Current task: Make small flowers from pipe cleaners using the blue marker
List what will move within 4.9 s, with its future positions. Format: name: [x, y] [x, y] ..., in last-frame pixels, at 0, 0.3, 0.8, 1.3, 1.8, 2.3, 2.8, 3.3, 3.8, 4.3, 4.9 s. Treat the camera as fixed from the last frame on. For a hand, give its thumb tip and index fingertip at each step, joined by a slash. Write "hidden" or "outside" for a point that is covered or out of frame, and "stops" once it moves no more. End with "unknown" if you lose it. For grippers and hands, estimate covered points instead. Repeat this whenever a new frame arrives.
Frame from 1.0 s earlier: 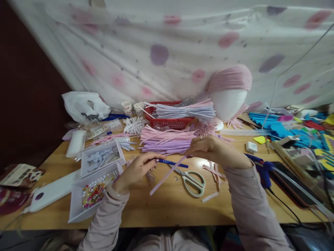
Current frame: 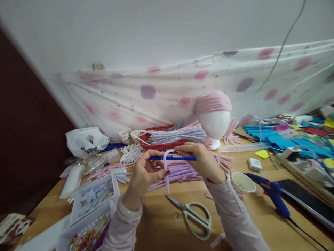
blue marker: [173, 158] [160, 147] [171, 164] [156, 150] [163, 163] [158, 152] [162, 163] [156, 160] [156, 151] [160, 154] [158, 156]
lilac pipe cleaner: [167, 155] [159, 150] [172, 161] [158, 150] [168, 163] [160, 152] [166, 163] [163, 160] [161, 150] [166, 152] [166, 155]
left hand: [169, 171]/[160, 156] [158, 153]/[152, 147] [170, 165]/[167, 161] [154, 153]/[147, 157] [163, 165]/[156, 164] [152, 154]/[145, 155] [153, 160]/[147, 160] [152, 158]/[144, 158] [151, 153]/[143, 156] [160, 157]/[152, 153] [163, 158]/[154, 149]
right hand: [178, 152]/[173, 153] [174, 164]/[179, 174] [177, 159]/[175, 163] [170, 160]/[170, 167] [181, 160]/[178, 166] [172, 158]/[170, 165] [181, 154]/[178, 158] [187, 155]/[182, 158] [164, 157]/[168, 165] [177, 147]/[173, 159] [169, 152]/[168, 153]

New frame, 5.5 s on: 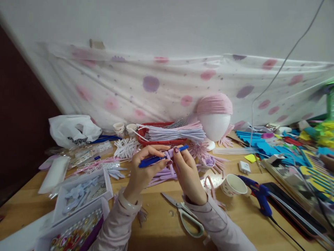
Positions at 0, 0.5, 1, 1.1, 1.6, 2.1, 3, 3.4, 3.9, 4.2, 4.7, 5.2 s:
blue marker: [164, 156] [163, 153] [161, 156] [165, 157] [170, 156] [158, 163] [169, 188] stops
lilac pipe cleaner: [170, 154] [168, 153] [169, 154] [173, 153] [178, 150] [201, 138] [183, 162] [179, 161] [179, 166] [179, 160] [181, 149] [178, 151]
left hand: [170, 160]/[163, 158] [166, 159]/[159, 150] [163, 162]/[162, 155] [165, 160]/[164, 156] [171, 167]/[167, 158] [154, 167]/[157, 164] [182, 167]/[186, 155] [178, 166]/[180, 158] [175, 166]/[179, 162] [180, 160]/[176, 152] [177, 154]/[172, 153] [174, 155]/[174, 151]
right hand: [175, 149]/[172, 155] [174, 152]/[172, 152] [176, 151]/[170, 157] [180, 151]/[172, 156] [171, 154]/[171, 154] [195, 139]/[198, 143] [188, 165]/[174, 168] [182, 166]/[169, 162] [181, 166]/[174, 172] [182, 153]/[179, 159] [186, 148]/[175, 143] [181, 153]/[170, 148]

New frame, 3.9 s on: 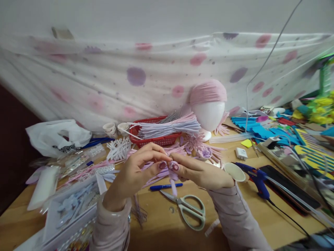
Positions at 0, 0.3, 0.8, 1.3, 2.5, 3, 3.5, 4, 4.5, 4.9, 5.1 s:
lilac pipe cleaner: [171, 167] [170, 161] [172, 148] [168, 150] [165, 157] [168, 158] [168, 158] [166, 156] [166, 156] [165, 155] [166, 153]
left hand: [166, 168]/[171, 162] [170, 161]/[168, 151] [168, 154]/[163, 153] [165, 154]/[164, 152] [162, 158]/[165, 153] [167, 159]/[168, 157] [166, 157]/[168, 155] [162, 154]/[162, 154] [164, 154]/[162, 152] [163, 153]/[161, 153] [167, 153]/[164, 153]
right hand: [172, 167]/[167, 174] [173, 153]/[170, 159] [177, 146]/[165, 142] [172, 153]/[160, 149] [170, 160]/[166, 166] [173, 160]/[167, 165] [171, 160]/[167, 169] [181, 159]/[171, 155] [172, 161]/[175, 164] [173, 159]/[175, 163] [174, 158]/[179, 165]

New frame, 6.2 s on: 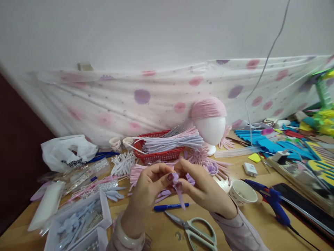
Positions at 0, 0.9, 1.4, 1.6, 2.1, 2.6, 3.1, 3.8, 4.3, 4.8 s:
lilac pipe cleaner: [175, 180] [165, 174] [162, 166] [168, 167] [166, 167] [162, 174] [166, 179] [164, 168] [167, 168] [172, 165]
left hand: [174, 175]/[173, 177] [162, 172]/[166, 173] [161, 162]/[162, 167] [169, 164]/[168, 172] [167, 165]/[163, 170] [160, 171]/[160, 175] [161, 177]/[165, 182] [160, 170]/[167, 162] [160, 172]/[169, 167] [168, 174]/[173, 170]
right hand: [174, 180]/[180, 182] [178, 163]/[185, 173] [179, 171]/[180, 182] [173, 172]/[168, 160] [176, 174]/[172, 182] [166, 178]/[176, 189] [170, 181]/[181, 191] [174, 173]/[169, 166] [174, 177]/[165, 174] [173, 171]/[175, 185]

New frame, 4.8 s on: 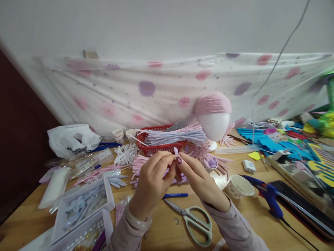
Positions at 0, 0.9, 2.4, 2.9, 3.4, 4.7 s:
left hand: [172, 163]/[177, 159] [179, 168]/[179, 170] [176, 164]/[169, 170] [178, 167]/[178, 168] [169, 162]/[171, 159] [175, 168]/[180, 166]
right hand: [178, 160]/[178, 174] [182, 157]/[185, 171] [176, 158]/[182, 175] [181, 155]/[184, 171] [181, 156]/[183, 146] [184, 157]/[182, 161]

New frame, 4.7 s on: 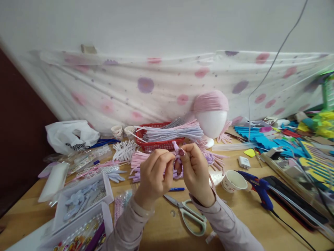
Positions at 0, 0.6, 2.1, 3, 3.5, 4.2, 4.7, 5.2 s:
lilac pipe cleaner: [176, 151] [173, 153] [169, 153] [169, 155] [167, 156] [170, 152] [170, 153] [170, 155]
left hand: [171, 162]/[176, 160] [172, 157]/[168, 168] [168, 162]/[165, 157] [168, 158]/[163, 158] [167, 154]/[162, 165] [171, 150]/[169, 156] [167, 151]/[168, 157] [166, 155]/[167, 160]
right hand: [181, 151]/[179, 156] [177, 158]/[175, 158] [176, 160]/[172, 161] [177, 162]/[175, 166] [173, 165]/[174, 170] [177, 164]/[173, 168] [171, 165]/[172, 173] [175, 159]/[178, 173]

